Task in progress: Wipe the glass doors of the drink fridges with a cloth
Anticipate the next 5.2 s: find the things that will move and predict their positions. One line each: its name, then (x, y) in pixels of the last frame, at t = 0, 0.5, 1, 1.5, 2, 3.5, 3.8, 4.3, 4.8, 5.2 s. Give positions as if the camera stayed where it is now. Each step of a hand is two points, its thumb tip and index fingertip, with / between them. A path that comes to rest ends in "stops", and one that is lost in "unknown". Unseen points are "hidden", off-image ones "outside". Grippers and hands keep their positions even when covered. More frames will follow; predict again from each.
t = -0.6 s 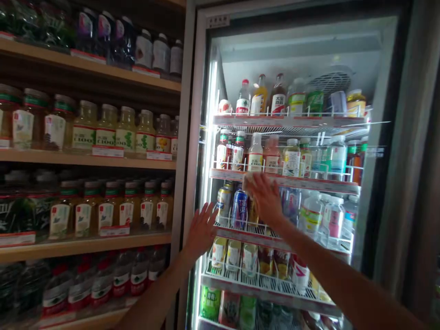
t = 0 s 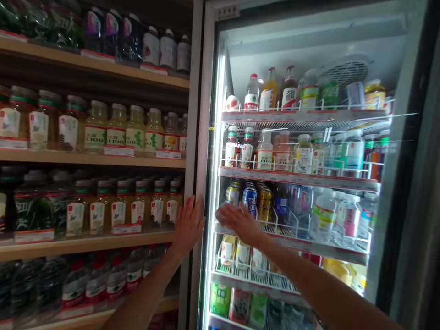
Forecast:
small white cloth: (222, 213) (299, 182) (309, 198) (341, 203) (306, 198) (328, 135) (374, 104) (310, 121) (301, 124) (327, 136)
left hand: (202, 216)/(200, 199) (248, 214)/(250, 197) (263, 208)/(264, 192) (271, 198)/(272, 182) (270, 198)/(272, 182) (258, 146)/(254, 132) (252, 145)/(249, 132) (251, 149)/(249, 134) (298, 134)/(299, 114) (325, 133)/(327, 115)
right hand: (233, 215)/(220, 208) (295, 205)/(291, 190) (313, 209)/(308, 193) (347, 217)/(343, 200) (323, 206)/(317, 190) (344, 146)/(339, 128) (359, 126)/(361, 109) (324, 128)/(320, 113) (303, 141)/(310, 116) (372, 137)/(397, 114)

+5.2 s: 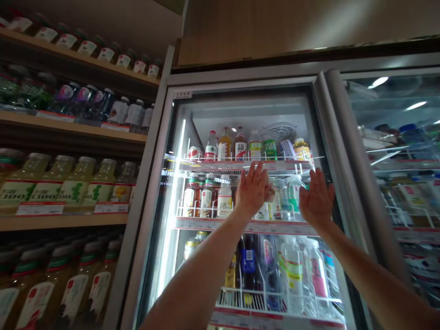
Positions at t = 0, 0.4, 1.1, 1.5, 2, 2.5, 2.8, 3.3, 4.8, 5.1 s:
small white cloth: (267, 188) (238, 171) (235, 178) (248, 186) (230, 194) (189, 201) (241, 228) (206, 240) (163, 241) (184, 260)
left hand: (264, 185)/(263, 170) (257, 172)/(255, 164) (233, 185)/(233, 172) (239, 192)/(242, 180) (230, 206)/(232, 192) (207, 211)/(204, 196) (234, 239)/(237, 223) (209, 252)/(208, 234) (186, 251)/(180, 235) (192, 275)/(193, 258)
right hand: (300, 189)/(310, 171) (296, 193)/(300, 175) (293, 190)/(296, 171) (288, 191)/(296, 173) (287, 196)/(294, 179) (276, 206)/(281, 187) (277, 212)/(279, 193) (274, 230)/(280, 209) (277, 248)/(281, 226) (277, 249)/(280, 227)

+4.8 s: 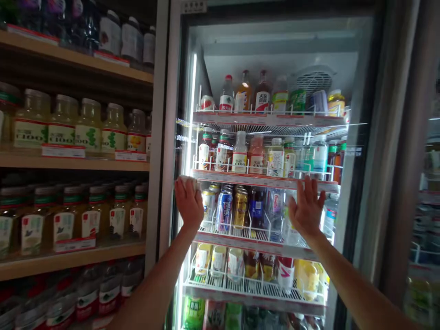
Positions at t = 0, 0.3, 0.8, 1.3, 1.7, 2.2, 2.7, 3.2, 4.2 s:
small white cloth: (187, 184) (206, 201) (191, 183) (220, 176) (223, 167) (246, 163) (239, 133) (202, 99) (337, 128)
left hand: (207, 195)/(203, 180) (213, 213)/(214, 200) (215, 196)/(210, 182) (229, 190)/(227, 175) (227, 181)/(226, 165) (241, 174)/(245, 159) (238, 143)/(239, 129) (217, 105)/(212, 94) (328, 146)/(337, 137)
right hand: (291, 198)/(300, 179) (291, 199)/(299, 180) (292, 199)/(300, 181) (293, 200)/(300, 182) (290, 199)/(297, 181) (273, 164)/(277, 146) (273, 166)/(277, 146) (298, 147)/(303, 127) (387, 149)/(405, 125)

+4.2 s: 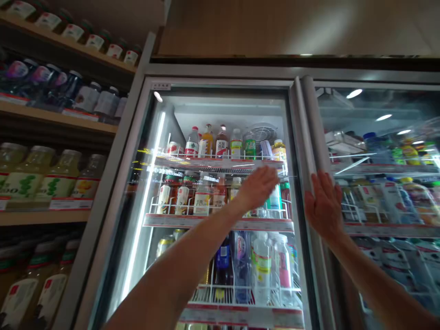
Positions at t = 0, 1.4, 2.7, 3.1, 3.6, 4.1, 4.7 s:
small white cloth: (271, 173) (237, 237) (218, 199) (225, 198) (221, 190) (188, 166) (205, 181)
left hand: (267, 189)/(274, 180) (231, 255)/(243, 243) (224, 223)/(230, 210) (223, 217)/(231, 204) (219, 204)/(225, 191) (202, 182)/(202, 169) (193, 186)/(196, 173)
right hand: (306, 192)/(311, 173) (263, 227)/(260, 208) (256, 226)/(253, 207) (253, 218)/(251, 200) (247, 206)/(246, 189) (235, 202)/(235, 184) (237, 202)/(237, 185)

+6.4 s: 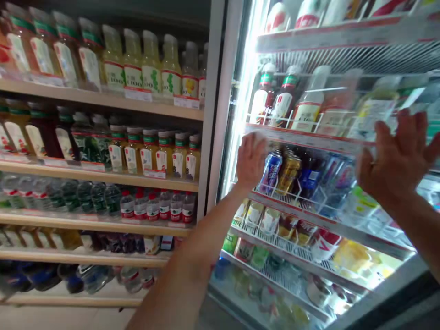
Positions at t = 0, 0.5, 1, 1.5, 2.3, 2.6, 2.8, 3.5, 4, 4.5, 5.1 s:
small white cloth: (256, 143) (253, 153) (298, 195) (274, 170) (319, 135) (342, 145) outside outside outside (402, 153) outside
left hand: (267, 159)/(270, 145) (261, 168)/(266, 153) (281, 196)/(302, 193) (271, 184)/(290, 177) (307, 162)/(311, 136) (295, 175)/(287, 144) (297, 176)/(289, 145) (296, 174)/(291, 148) unknown
right hand: (352, 152)/(370, 123) (354, 169)/(369, 144) (348, 188)/(364, 164) (366, 202)/(387, 179) (312, 163)/(312, 143) (351, 165)/(349, 151) (437, 197)/outside (392, 219)/(424, 206) outside (413, 176)/outside (398, 157)/(413, 131)

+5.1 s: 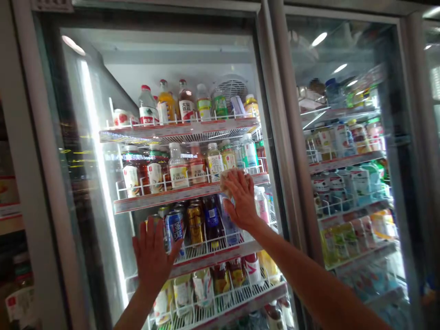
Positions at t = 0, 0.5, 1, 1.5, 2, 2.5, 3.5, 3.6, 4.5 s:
small white cloth: (230, 180) (266, 162) (231, 179) (268, 156) (224, 169) (267, 136) (253, 106) (233, 110) (209, 111)
left hand: (178, 239)/(159, 220) (170, 225)/(158, 205) (176, 202)/(158, 184) (174, 203)/(159, 185) (172, 204)/(158, 186) (177, 192)/(163, 173) (155, 157)/(143, 141) (154, 157)/(143, 141) (136, 164)/(120, 147)
right hand: (223, 198)/(220, 182) (255, 177)/(257, 159) (243, 187)/(238, 171) (255, 174)/(257, 156) (238, 175)/(228, 160) (255, 153)/(255, 137) (243, 125)/(238, 110) (233, 127)/(226, 112) (209, 129)/(200, 115)

